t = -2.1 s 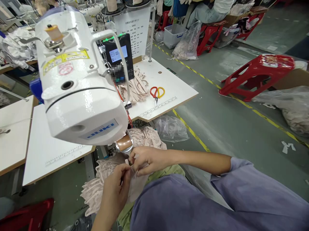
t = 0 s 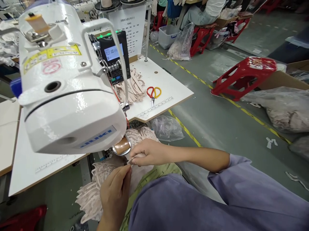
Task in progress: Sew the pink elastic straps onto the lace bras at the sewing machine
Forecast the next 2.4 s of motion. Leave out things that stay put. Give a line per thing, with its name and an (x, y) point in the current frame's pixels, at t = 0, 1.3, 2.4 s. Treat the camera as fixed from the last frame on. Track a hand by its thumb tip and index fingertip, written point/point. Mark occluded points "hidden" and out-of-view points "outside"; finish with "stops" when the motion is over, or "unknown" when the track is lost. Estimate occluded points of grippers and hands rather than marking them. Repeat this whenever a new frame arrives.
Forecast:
pale pink lace bra with strap: (139, 172) (137, 160) (135, 159)
left hand: (128, 172)/(131, 168) (120, 159)/(119, 151) (120, 157)/(122, 145)
right hand: (133, 162)/(132, 164) (126, 148)/(128, 150) (132, 144)/(123, 136)

